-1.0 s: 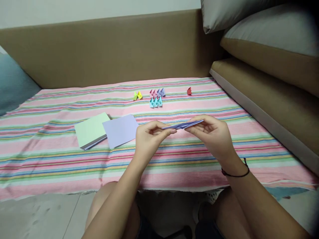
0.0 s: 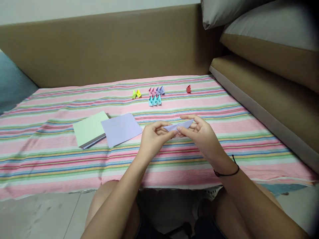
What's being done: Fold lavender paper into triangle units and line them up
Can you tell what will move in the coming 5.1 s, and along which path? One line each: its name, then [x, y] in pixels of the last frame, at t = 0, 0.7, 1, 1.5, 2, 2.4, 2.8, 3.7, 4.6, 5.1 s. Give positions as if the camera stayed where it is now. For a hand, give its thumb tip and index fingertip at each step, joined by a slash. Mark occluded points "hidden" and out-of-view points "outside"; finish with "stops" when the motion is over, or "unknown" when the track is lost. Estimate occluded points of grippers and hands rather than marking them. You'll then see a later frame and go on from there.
folded lavender paper piece: [178, 126] [177, 128] [174, 123] [168, 122] [173, 128] [179, 134] [179, 133] [185, 133] [186, 133] [182, 135]
left hand: [181, 132]/[174, 128] [172, 125]/[171, 129] [172, 126]/[167, 119] [169, 121]/[167, 118] [170, 126]/[173, 120] [179, 128]/[184, 125] [179, 127]/[185, 124] [184, 130]/[183, 122] [185, 133]/[184, 133] [177, 134]/[177, 125]
right hand: [178, 127]/[181, 118] [176, 126]/[179, 115] [176, 127]/[179, 118] [175, 125]/[172, 121] [177, 136]/[175, 129] [182, 133]/[182, 129] [184, 134]/[181, 129] [186, 130]/[191, 124] [186, 127]/[184, 126] [184, 131]/[181, 126]

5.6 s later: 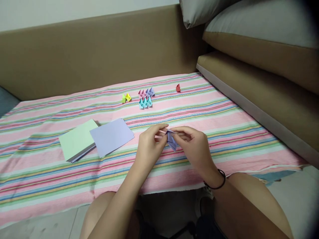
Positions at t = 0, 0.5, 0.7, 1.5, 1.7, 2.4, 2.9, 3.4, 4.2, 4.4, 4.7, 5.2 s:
folded lavender paper piece: [171, 140] [174, 146] [173, 146] [172, 143] [171, 143] [168, 131] [174, 136] [177, 136] [169, 128] [170, 130] [168, 130] [170, 136]
left hand: [166, 136]/[170, 126] [167, 141]/[178, 130] [164, 141]/[173, 132] [165, 142]/[168, 135] [169, 141]/[168, 143] [167, 133]/[166, 139] [170, 135]/[171, 141] [174, 133]/[176, 140] [172, 131]/[167, 133] [174, 134]/[171, 133] [170, 132]/[168, 132] [172, 137]/[172, 134]
right hand: [173, 134]/[169, 131] [176, 139]/[173, 132] [177, 142]/[170, 132] [173, 140]/[167, 131] [175, 139]/[169, 129] [172, 132]/[170, 128] [174, 134]/[174, 130] [176, 132]/[175, 131] [170, 136]/[171, 128] [173, 134]/[173, 129] [171, 136]/[172, 127] [173, 138]/[175, 130]

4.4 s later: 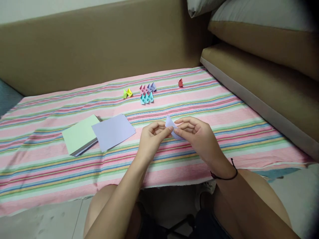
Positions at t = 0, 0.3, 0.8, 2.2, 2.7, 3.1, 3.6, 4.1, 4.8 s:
folded lavender paper piece: [171, 125] [170, 126] [171, 131] [167, 123] [165, 126] [162, 126] [162, 132] [163, 139] [160, 137]
left hand: [176, 129]/[172, 129] [172, 127]/[169, 127] [174, 133]/[173, 129] [162, 121]/[158, 119] [160, 119]/[165, 119] [157, 118]/[162, 119] [152, 121]/[158, 124] [151, 132]/[151, 132] [152, 134]/[152, 133]
right hand: [174, 129]/[175, 124] [172, 131]/[173, 122] [174, 133]/[176, 125] [178, 126]/[177, 121] [174, 132]/[167, 133] [172, 133]/[168, 131] [175, 132]/[173, 134] [178, 130]/[173, 134] [172, 137]/[172, 137]

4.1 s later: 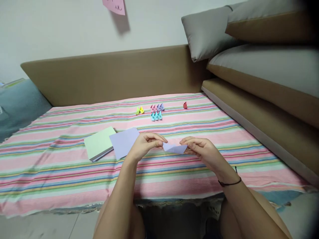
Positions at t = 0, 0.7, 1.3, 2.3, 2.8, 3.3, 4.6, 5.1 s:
folded lavender paper piece: [174, 149] [172, 147] [171, 147] [173, 138] [167, 114] [165, 108] stops
left hand: [166, 143]/[165, 143] [166, 145]/[165, 144] [166, 144]/[164, 144] [156, 134]/[156, 132] [153, 137]/[156, 137] [151, 136]/[155, 137] [148, 138]/[151, 144] [149, 135]/[153, 141]
right hand: [187, 143]/[182, 146] [182, 149]/[181, 149] [181, 147]/[182, 147] [180, 144]/[181, 144] [171, 113]/[172, 114] [168, 107]/[170, 105] [159, 119]/[161, 118] unknown

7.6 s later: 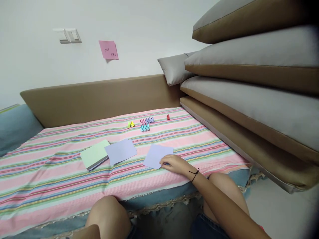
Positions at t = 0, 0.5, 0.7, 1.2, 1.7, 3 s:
lavender paper sheet: [158, 157] [158, 157] [157, 156] [155, 143] [155, 146] [143, 140]
right hand: [163, 166]/[161, 168] [163, 166]/[161, 169] [165, 167]/[160, 168] [161, 143]/[160, 144] [162, 144]/[163, 145] [152, 150]/[153, 151]

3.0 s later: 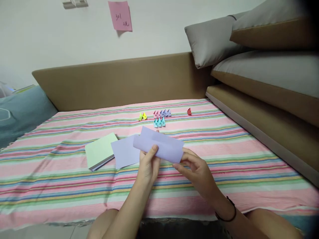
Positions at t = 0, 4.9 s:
lavender paper sheet: [160, 145] [175, 150]
right hand: [174, 165]/[175, 165] [183, 155]/[181, 154]

